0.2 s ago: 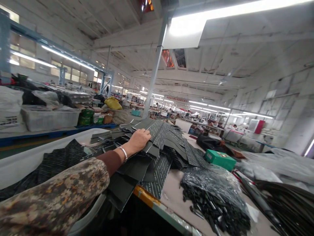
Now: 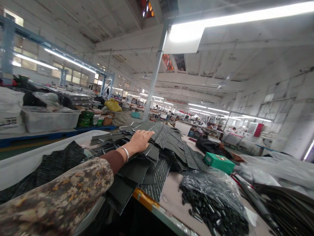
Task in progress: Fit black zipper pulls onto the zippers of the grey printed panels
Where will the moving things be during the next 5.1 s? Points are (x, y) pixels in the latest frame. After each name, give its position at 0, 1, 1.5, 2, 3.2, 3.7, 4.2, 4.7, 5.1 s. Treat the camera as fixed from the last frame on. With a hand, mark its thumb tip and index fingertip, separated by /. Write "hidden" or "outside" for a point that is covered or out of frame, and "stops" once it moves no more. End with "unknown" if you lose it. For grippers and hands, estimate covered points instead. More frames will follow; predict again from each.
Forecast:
grey printed zipper panel: (158, 134) (160, 182) (162, 234) outside outside outside outside outside outside

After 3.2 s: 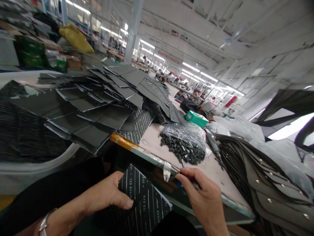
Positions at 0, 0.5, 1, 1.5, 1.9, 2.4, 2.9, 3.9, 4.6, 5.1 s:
grey printed zipper panel: (140, 203) (140, 211) (147, 213) (156, 220) (157, 212) (155, 201) (152, 194) (147, 186) (146, 195) (146, 196)
black zipper pull: (175, 177) (164, 181) (167, 180) (167, 180) (167, 180) (167, 180) (167, 180) (164, 186) (158, 194) (159, 194)
left hand: (133, 212)/(138, 204) (128, 216)/(135, 207) (138, 220)/(144, 212) (161, 209)/(157, 210) (165, 204)/(160, 204) (163, 184)/(157, 200) (164, 180)/(157, 189) (159, 188)/(158, 191) (151, 196)/(155, 198) (152, 195)/(154, 199)
right hand: (180, 176)/(180, 176) (165, 185)/(163, 184) (184, 186)/(176, 179) (161, 218)/(161, 206) (167, 219)/(163, 215) (175, 201)/(169, 209) (173, 190)/(170, 208) (165, 189)/(163, 184) (158, 198)/(157, 194) (155, 198)/(159, 191)

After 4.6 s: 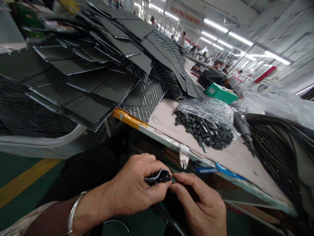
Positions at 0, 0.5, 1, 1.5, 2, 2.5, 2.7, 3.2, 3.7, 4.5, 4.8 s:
grey printed zipper panel: (158, 178) (158, 180) (157, 188) (156, 195) (155, 202) (156, 206) (156, 209) (152, 200) (154, 184) (155, 191) (156, 191)
black zipper pull: (173, 179) (174, 181) (174, 183) (173, 185) (173, 187) (173, 190) (173, 191) (175, 190) (174, 191) (171, 194) (174, 195)
left hand: (165, 181)/(169, 183) (165, 180)/(168, 185) (161, 184)/(166, 190) (161, 186)/(167, 195) (163, 188)/(174, 189) (166, 189)/(168, 200) (167, 192)/(165, 204) (163, 189)/(172, 194) (171, 195)/(174, 195) (166, 197)/(175, 200) (164, 191)/(171, 195)
right hand: (172, 184)/(171, 180) (171, 187)/(174, 177) (165, 185)/(172, 177) (172, 189)/(176, 178) (174, 192)/(177, 180) (172, 195)/(174, 183) (172, 195)/(174, 184) (176, 196)/(178, 183) (179, 195)/(175, 182) (171, 204)/(170, 196) (170, 200)/(174, 191)

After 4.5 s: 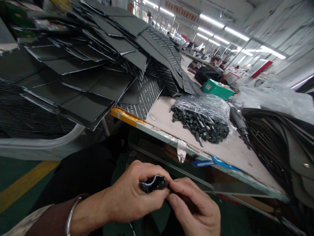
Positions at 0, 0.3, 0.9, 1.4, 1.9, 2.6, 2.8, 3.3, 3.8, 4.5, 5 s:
grey printed zipper panel: (154, 184) (155, 184) (149, 174) (152, 178) (150, 178) (153, 179) (154, 176) (153, 173) (153, 174) (164, 183) (163, 175)
black zipper pull: (169, 186) (172, 187) (166, 177) (168, 179) (167, 183) (177, 185) (181, 165) (180, 163) (180, 159) stops
left hand: (164, 189)/(173, 192) (162, 184)/(169, 187) (166, 181)/(161, 186) (162, 181)/(162, 190) (166, 188)/(163, 188) (171, 197)/(167, 192) (172, 195)/(168, 190) (168, 188)/(166, 189) (167, 183)/(164, 190) (177, 169)/(168, 177) (179, 160)/(171, 170)
right hand: (169, 196)/(168, 187) (169, 192)/(172, 183) (172, 180)/(174, 174) (165, 185)/(175, 173) (171, 189)/(178, 179) (174, 186)/(176, 182) (182, 172)/(181, 168) (182, 167)/(180, 163) (182, 165)/(180, 159) (185, 192)/(180, 189) (187, 171)/(182, 185)

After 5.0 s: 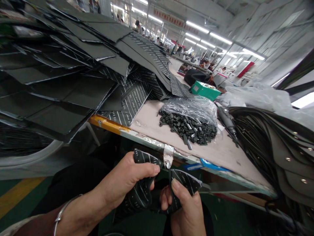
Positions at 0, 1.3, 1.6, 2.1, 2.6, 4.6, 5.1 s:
grey printed zipper panel: (147, 187) (154, 186) (154, 186) (167, 180) (167, 179) hidden hidden
left hand: (163, 169)/(155, 181) (167, 169)/(161, 183) (167, 171)/(163, 182) (167, 175)/(165, 182) (167, 168)/(167, 175) unknown
right hand: (173, 179)/(169, 195) (174, 175)/(169, 192) (173, 174)/(170, 192) (172, 175)/(168, 172) (171, 179)/(168, 175) (165, 147)/(161, 146) (159, 123)/(160, 125)

